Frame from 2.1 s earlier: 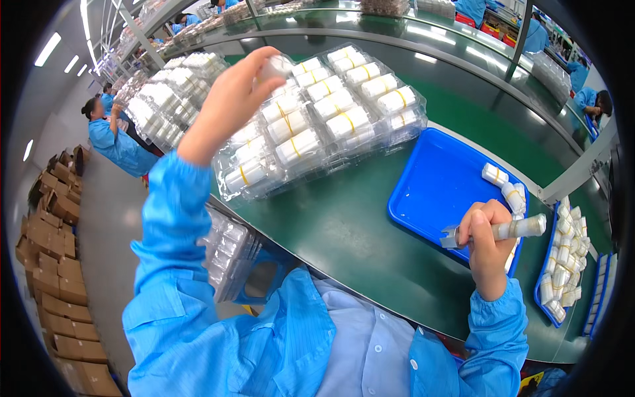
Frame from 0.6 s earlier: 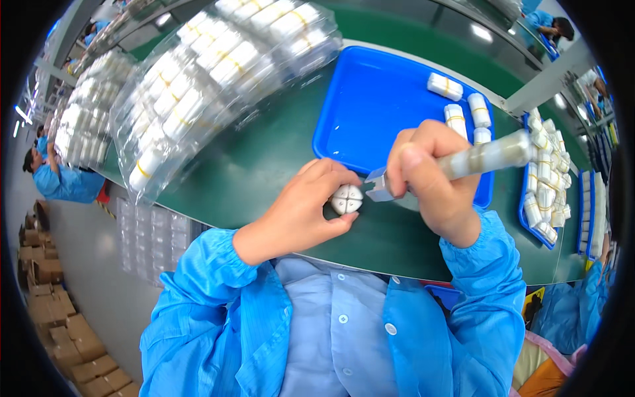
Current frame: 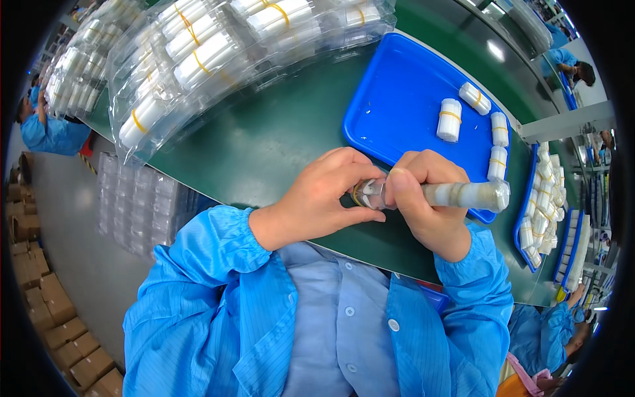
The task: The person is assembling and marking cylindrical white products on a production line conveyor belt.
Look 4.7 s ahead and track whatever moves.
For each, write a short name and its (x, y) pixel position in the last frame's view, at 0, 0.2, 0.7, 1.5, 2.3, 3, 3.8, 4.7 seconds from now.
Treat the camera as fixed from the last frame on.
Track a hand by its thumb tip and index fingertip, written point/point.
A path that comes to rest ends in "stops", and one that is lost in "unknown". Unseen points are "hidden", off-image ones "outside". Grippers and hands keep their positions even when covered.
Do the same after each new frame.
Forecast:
metal pronged tool with taped handle: (432, 195) (423, 204) (415, 195) (492, 169) (469, 194) (593, 211) (452, 191) (426, 199)
white bundle with yellow band: (364, 194) (365, 193) (363, 196) (362, 185) outside hidden hidden hidden
white bundle with yellow band: (449, 120) (449, 120) (449, 120) (449, 120) (449, 120) (457, 118) (380, 192) (377, 193)
left hand: (378, 216)/(381, 177) (379, 215)/(382, 179) (378, 216)/(380, 180) (362, 190)/(379, 157) outside (454, 148)/(451, 126) (386, 214)/(393, 179) (385, 214)/(393, 177)
right hand: (385, 177)/(398, 191) (380, 184)/(397, 200) (370, 180)/(390, 194) (455, 139)/(462, 170) (430, 171)/(444, 195) (601, 172)/(584, 192) (409, 169)/(416, 190) (383, 179)/(403, 193)

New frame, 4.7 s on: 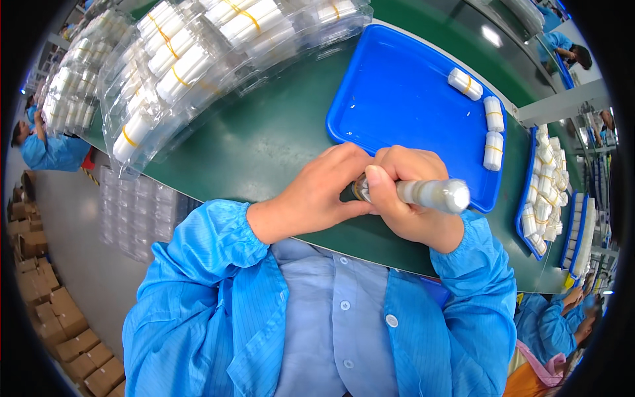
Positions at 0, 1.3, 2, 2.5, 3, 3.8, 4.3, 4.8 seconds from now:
metal pronged tool with taped handle: (412, 192) (476, 152) (599, 191) (579, 163) (434, 180) (411, 180) (395, 177) (382, 180)
white bundle with yellow band: (361, 189) (117, 40) hidden hidden (119, 58) stops
white bundle with yellow band: (465, 84) (465, 84) (468, 85) (400, 102) (349, 183) (348, 187) stops
left hand: (375, 209)/(379, 171) (115, 48)/(116, 29) (460, 94)/(465, 82) (412, 121)/(434, 99) (356, 198)/(355, 149) (361, 206)/(365, 152) (357, 205)/(364, 160) (355, 206)/(358, 168)
right hand: (365, 174)/(387, 187) (450, 122)/(454, 147) unknown

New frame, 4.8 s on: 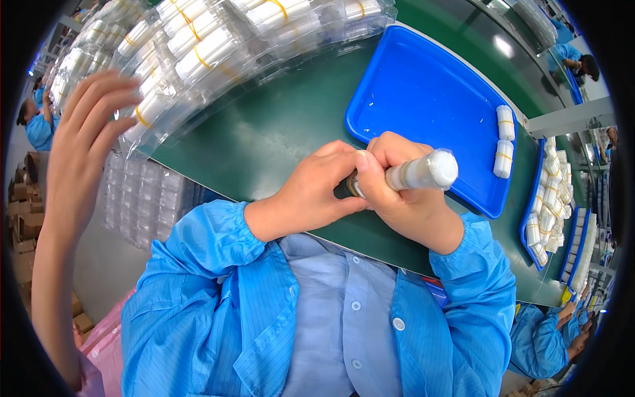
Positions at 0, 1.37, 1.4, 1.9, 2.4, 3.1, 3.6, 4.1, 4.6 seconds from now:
metal pronged tool with taped handle: (402, 177) (563, 174) (563, 174) (552, 164) (542, 167) hidden hidden (494, 188) (465, 194)
white bundle with yellow band: (357, 185) (382, 172) (377, 171) (342, 165) (103, 70) hidden hidden hidden hidden
white bundle with yellow band: (504, 159) (504, 159) (504, 159) (504, 159) (504, 159) (504, 159) (491, 167) (403, 193) (398, 191)
left hand: (369, 202)/(375, 164) (363, 135)/(392, 137) (359, 131)/(390, 136) (318, 123)/(362, 126) (116, 83)/(112, 49) (501, 161)/(525, 162) (475, 159)/(505, 159) (402, 212)/(414, 173) (399, 207)/(412, 179)
right hand: (351, 164)/(368, 170) (579, 135)/(559, 161) (579, 136)/(559, 161) (556, 122)/(542, 149) (548, 127)/(532, 155) unknown

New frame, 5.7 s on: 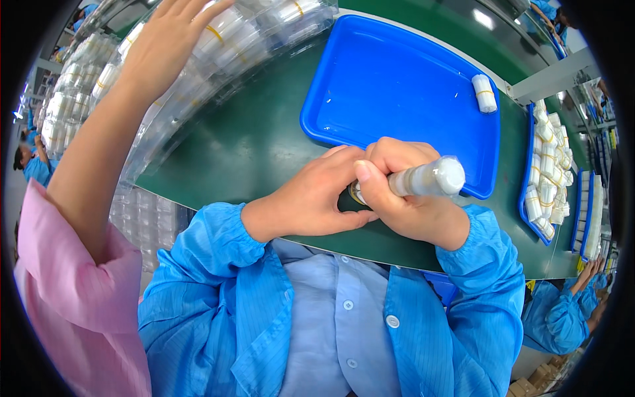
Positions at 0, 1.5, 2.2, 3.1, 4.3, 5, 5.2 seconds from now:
metal pronged tool with taped handle: (407, 183) (549, 152) (612, 185) (524, 147) (426, 186) (441, 144) (429, 169)
white bundle with yellow band: (358, 192) (329, 177) (258, 125) stops
white bundle with yellow band: (484, 93) (484, 93) (484, 93) (380, 187) (370, 182) stops
left hand: (370, 212)/(381, 176) (316, 161)/(352, 137) (419, 111)/(459, 87) (377, 207)/(388, 170) (373, 207)/(387, 165) (375, 195)/(381, 138) (375, 194)/(378, 132)
right hand: (357, 168)/(380, 184) (566, 108)/(544, 141) unknown

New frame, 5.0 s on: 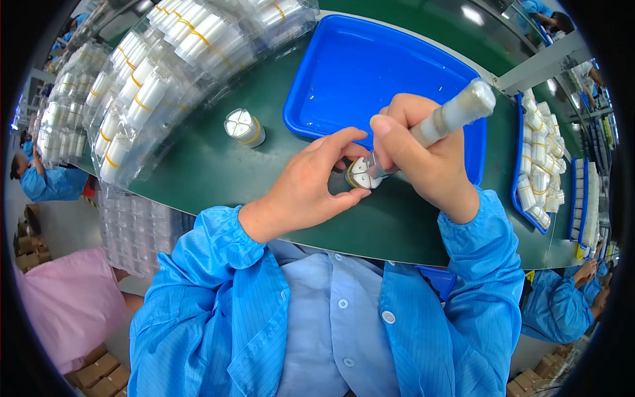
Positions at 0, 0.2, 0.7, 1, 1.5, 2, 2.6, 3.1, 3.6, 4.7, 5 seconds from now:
metal pronged tool with taped handle: (422, 135) (411, 160) (404, 157) (410, 157) (401, 168) (527, 128) (513, 135) (511, 140) (495, 139) (420, 171) (393, 180)
white bundle with yellow band: (244, 128) (244, 128) (244, 128) (244, 128) (244, 128) (244, 128) (244, 128) (256, 123) (84, 83) hidden hidden
white bundle with yellow band: (362, 174) (360, 176) (359, 175) (359, 176) (357, 178) (365, 180) (295, 200) hidden hidden hidden hidden
left hand: (362, 191)/(366, 134) (362, 190)/(362, 128) (362, 191)/(365, 134) (366, 193)/(373, 155) (364, 196)/(369, 158) (365, 186)/(372, 154) (285, 214)/(301, 162) (262, 141)/(253, 105) (83, 90)/(78, 72) (176, 240)/(166, 233) (120, 209)/(124, 196)
right hand: (373, 127)/(389, 152) (358, 155)/(375, 168) (357, 147)/(377, 162) (360, 143)/(382, 165) (350, 154)/(376, 166) (520, 83)/(507, 118) (501, 88)/(494, 127) (496, 99)/(491, 131) (481, 102)/(473, 130) (375, 157)/(392, 180) (343, 163)/(362, 170)

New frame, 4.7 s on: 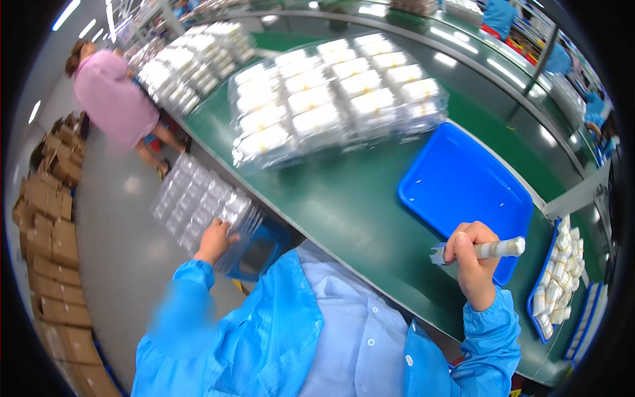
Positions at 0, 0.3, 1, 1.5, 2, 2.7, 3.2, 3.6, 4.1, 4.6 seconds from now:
metal pronged tool with taped handle: (479, 251) (465, 249) (402, 123) (391, 155) (330, 240) (329, 238) (366, 263) (399, 271) (501, 274) (545, 342)
blue plastic tray: (466, 197) (466, 197) (466, 197) (466, 197) (466, 197) (466, 197) (466, 197) (466, 197) (479, 205) (577, 165)
clear plastic blister tray: (201, 203) (201, 203) (201, 203) (198, 205) (199, 206) (111, 106) (343, 80) stops
left hand: (237, 233)/(230, 223) (216, 178)/(223, 170) (242, 107)/(258, 99) (244, 230)/(238, 223) (235, 220)/(235, 219) (87, 160)/(84, 143) (225, 102)/(233, 100) (191, 120)/(188, 101) (405, 173)/(414, 152) (427, 127)/(457, 137)
right hand: (457, 234)/(461, 252) (440, 230)/(449, 239) (395, 122)/(390, 100) (380, 145)/(376, 128) (313, 220)/(306, 211) (322, 222)/(317, 215) (360, 243)/(360, 232) (402, 243)/(402, 231) (507, 275)/(507, 257) (559, 319)/(569, 309)

